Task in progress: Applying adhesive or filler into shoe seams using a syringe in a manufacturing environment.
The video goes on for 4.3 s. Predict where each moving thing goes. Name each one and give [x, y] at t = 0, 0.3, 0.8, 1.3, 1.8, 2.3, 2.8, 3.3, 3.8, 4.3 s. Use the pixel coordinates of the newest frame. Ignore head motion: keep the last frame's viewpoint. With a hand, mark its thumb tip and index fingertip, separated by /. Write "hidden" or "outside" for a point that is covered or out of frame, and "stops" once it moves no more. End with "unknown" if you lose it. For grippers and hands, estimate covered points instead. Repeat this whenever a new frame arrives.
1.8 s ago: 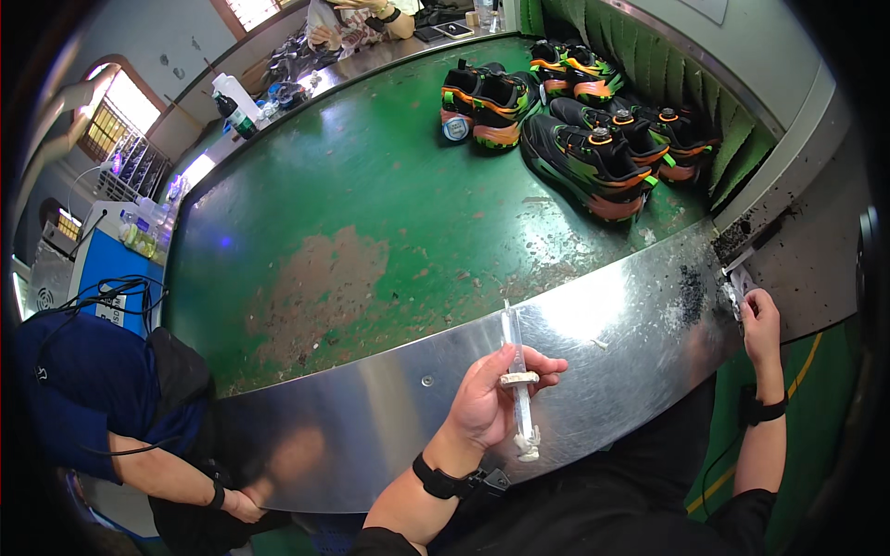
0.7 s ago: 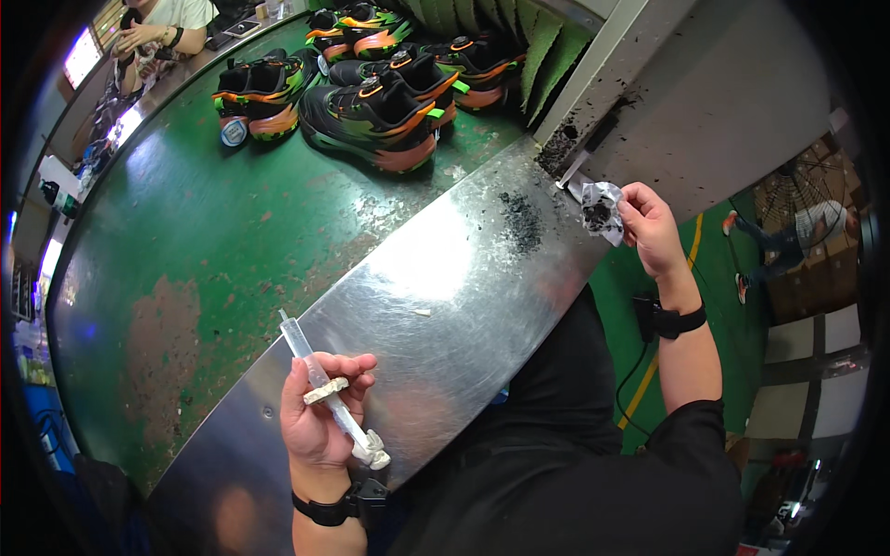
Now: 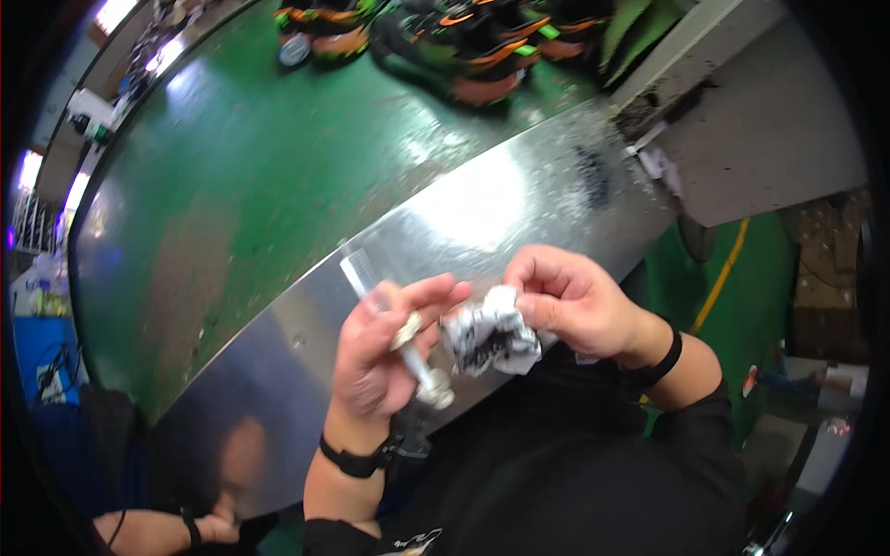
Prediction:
clear plastic syringe: [396, 327] [399, 324] [392, 326] [384, 335] [382, 338] [379, 339] [387, 357] [401, 362] [464, 361] [538, 372]
crumpled black-stained white tissue: [491, 335] [457, 324] [453, 331] [457, 329] [451, 328] [447, 331] [471, 327] [551, 219] [451, 312] [560, 362]
left hand: [392, 314]/[400, 323] [441, 332]/[417, 310] [424, 333]/[417, 302] [421, 344]/[399, 334] [412, 344]/[400, 331] [407, 341]/[394, 333] [407, 364]/[394, 358] [361, 326]/[436, 334] [458, 371]/[489, 330] [549, 379]/[560, 349]
right hand: [515, 303]/[504, 306] [465, 298]/[462, 298] [468, 292]/[457, 289] [482, 291]/[467, 290] [476, 286]/[449, 282] [471, 299]/[466, 293] [499, 280]/[493, 266] [587, 203]/[576, 188] [487, 311]/[478, 292] [626, 365]/[584, 341]

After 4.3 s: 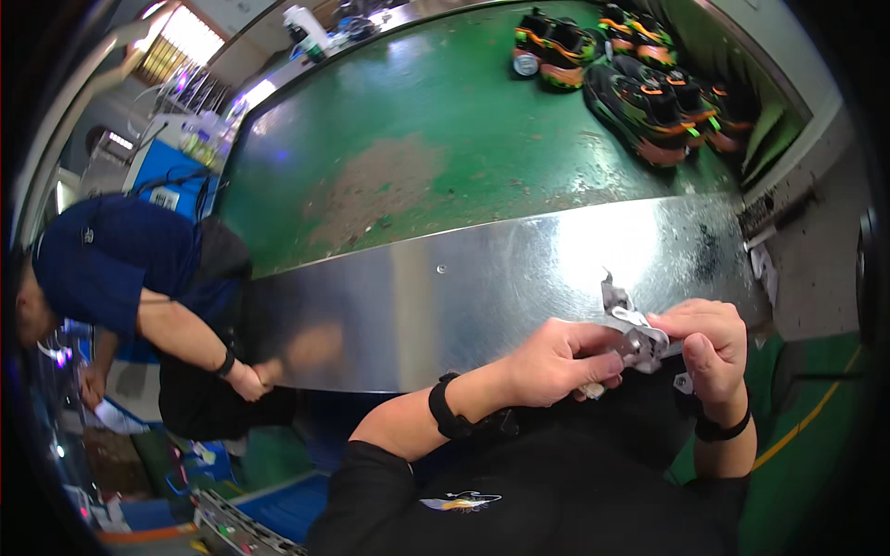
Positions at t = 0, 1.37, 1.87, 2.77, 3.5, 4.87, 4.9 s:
clear plastic syringe: [612, 354] [620, 411] [624, 388] [620, 373] [602, 353] [606, 371] [605, 374]
crumpled black-stained white tissue: [633, 327] [676, 350] [675, 365] [654, 362] [631, 334] [644, 341] [644, 340]
left hand: [618, 359]/[634, 348] [636, 396]/[645, 400] [636, 381]/[619, 399] [626, 391]/[616, 376] [601, 356]/[607, 339] [610, 381]/[617, 363] [611, 380]/[618, 361]
right hand: [676, 348]/[653, 321] [677, 387]/[682, 366] [665, 362]/[659, 351] [648, 370]/[650, 354] [626, 332]/[626, 307] [640, 372]/[637, 348] [642, 373]/[639, 349]

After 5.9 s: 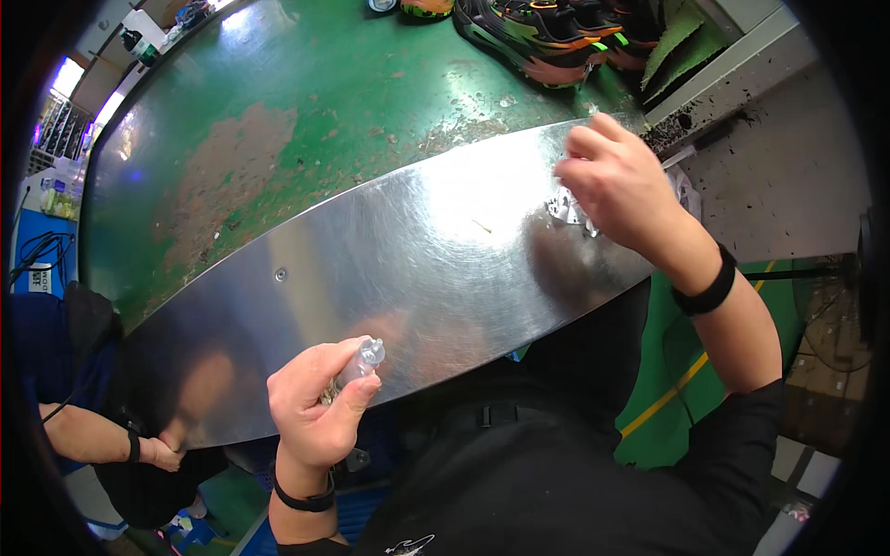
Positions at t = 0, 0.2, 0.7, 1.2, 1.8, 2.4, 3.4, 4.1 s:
clear plastic syringe: [357, 366] [350, 383] [329, 366] [333, 367] [359, 367] [453, 352] [468, 338] [458, 353]
crumpled black-stained white tissue: [570, 208] [578, 203] [595, 191] stops
small syringe needle tip: [483, 225] [483, 225] [483, 225] [483, 225] [489, 230] [522, 325] [510, 345] [499, 360]
left hand: [373, 375]/[361, 349] [370, 390]/[355, 360] [348, 374]/[336, 344] [346, 377]/[341, 341] [374, 377]/[366, 343] [462, 371]/[471, 324] [482, 359]/[473, 318] [475, 389]/[483, 334]
right hand: [572, 184]/[575, 180] [517, 192]/[517, 187] [503, 36]/[498, 31] [518, 192]/[510, 186] [503, 231]/[512, 223] [544, 288]/[507, 279] [514, 324]/[495, 311] [489, 335]/[490, 326]

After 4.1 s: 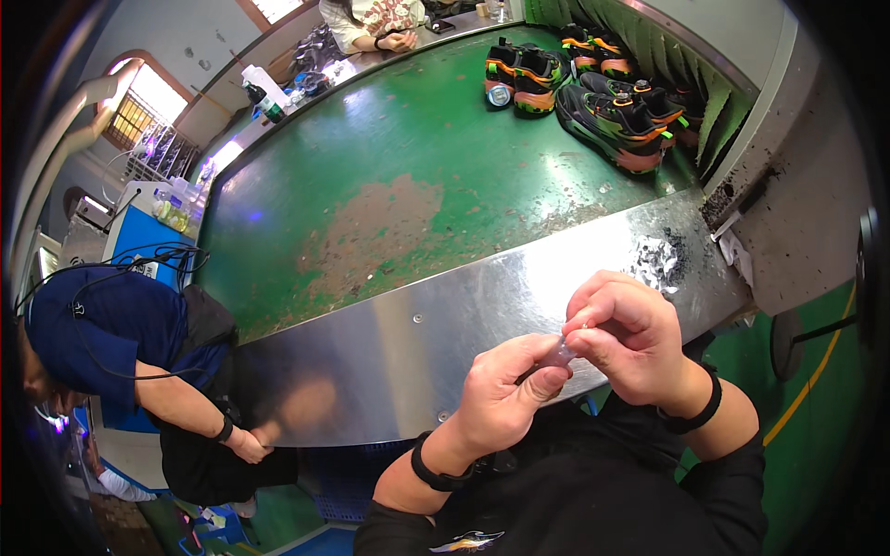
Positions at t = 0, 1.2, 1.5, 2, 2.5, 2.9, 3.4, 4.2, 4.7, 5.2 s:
clear plastic syringe: [553, 359] [505, 363] [526, 319] [570, 263] [576, 277] [568, 270] [549, 270] [578, 250] [608, 268] [629, 269]
crumpled black-stained white tissue: [656, 260] [644, 272] [659, 257] [679, 252] stops
small syringe needle tip: [574, 334] [513, 334] [524, 275] [559, 183] [547, 186] [530, 177] [537, 167] [561, 145] [591, 176] [613, 188]
left hand: [562, 376]/[569, 353] [503, 369]/[521, 347] [515, 315]/[544, 297] [548, 239]/[601, 244] [537, 241]/[614, 267] [528, 235]/[603, 270] [512, 223]/[593, 244] [547, 221]/[613, 219] [585, 240]/[641, 242] [603, 251]/[653, 249]
right hand: [572, 338]/[572, 334] [653, 297]/[647, 273] [674, 279]/[664, 264] [675, 284]/[674, 253] [554, 389]/[547, 322] [541, 381]/[546, 310] [517, 364]/[512, 318] [534, 359]/[549, 290] [561, 353]/[576, 310] [573, 343]/[580, 311]

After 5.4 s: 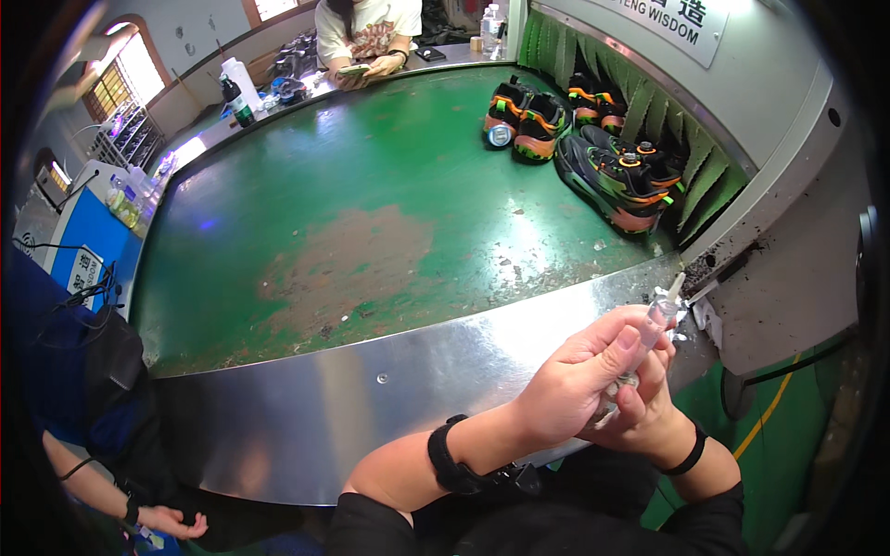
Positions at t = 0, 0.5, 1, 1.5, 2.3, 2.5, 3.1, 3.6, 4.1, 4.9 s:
clear plastic syringe: [642, 341] [632, 353] [650, 349] [637, 351] [625, 332] [627, 327] [615, 327] [626, 320] [637, 308] [651, 305]
small syringe needle tip: [676, 286] [670, 289] [690, 291] [671, 290] [647, 276] [651, 275] [630, 274] [646, 277] [669, 260] [683, 257]
left hand: [632, 333]/[668, 333] [627, 327]/[663, 324] [640, 325]/[666, 345] [635, 338]/[670, 329] [616, 321]/[660, 295] [615, 319]/[662, 296] [607, 324]/[655, 300] [613, 317]/[657, 297] [614, 302]/[659, 282] [626, 303]/[665, 288]
right hand: [575, 421]/[586, 388] [574, 402]/[597, 385] [573, 408]/[621, 392] [571, 412]/[609, 393] [582, 370]/[573, 370] [588, 364]/[570, 364] [590, 360]/[566, 365] [588, 356]/[569, 357] [593, 349]/[587, 348] [593, 355]/[591, 344]

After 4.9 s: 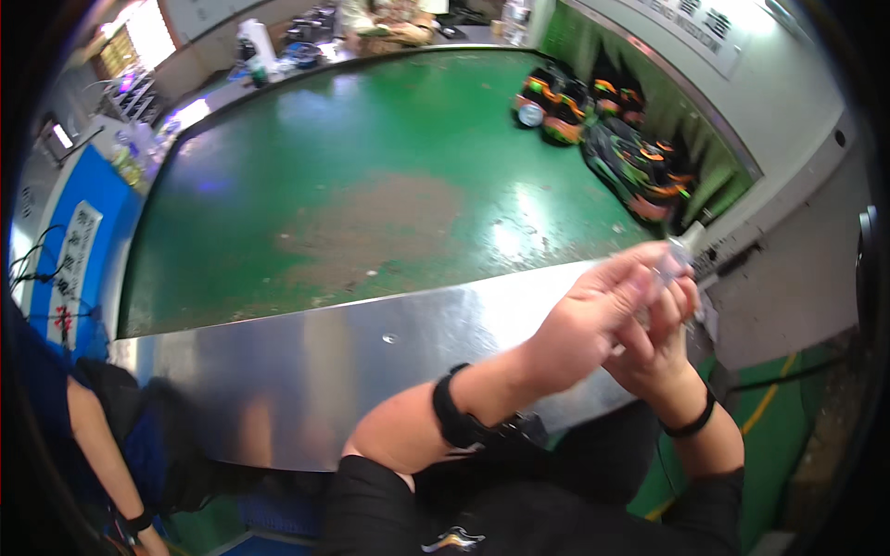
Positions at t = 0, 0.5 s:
clear plastic syringe: [659, 278] [638, 279]
small syringe needle tip: [691, 235] [662, 233]

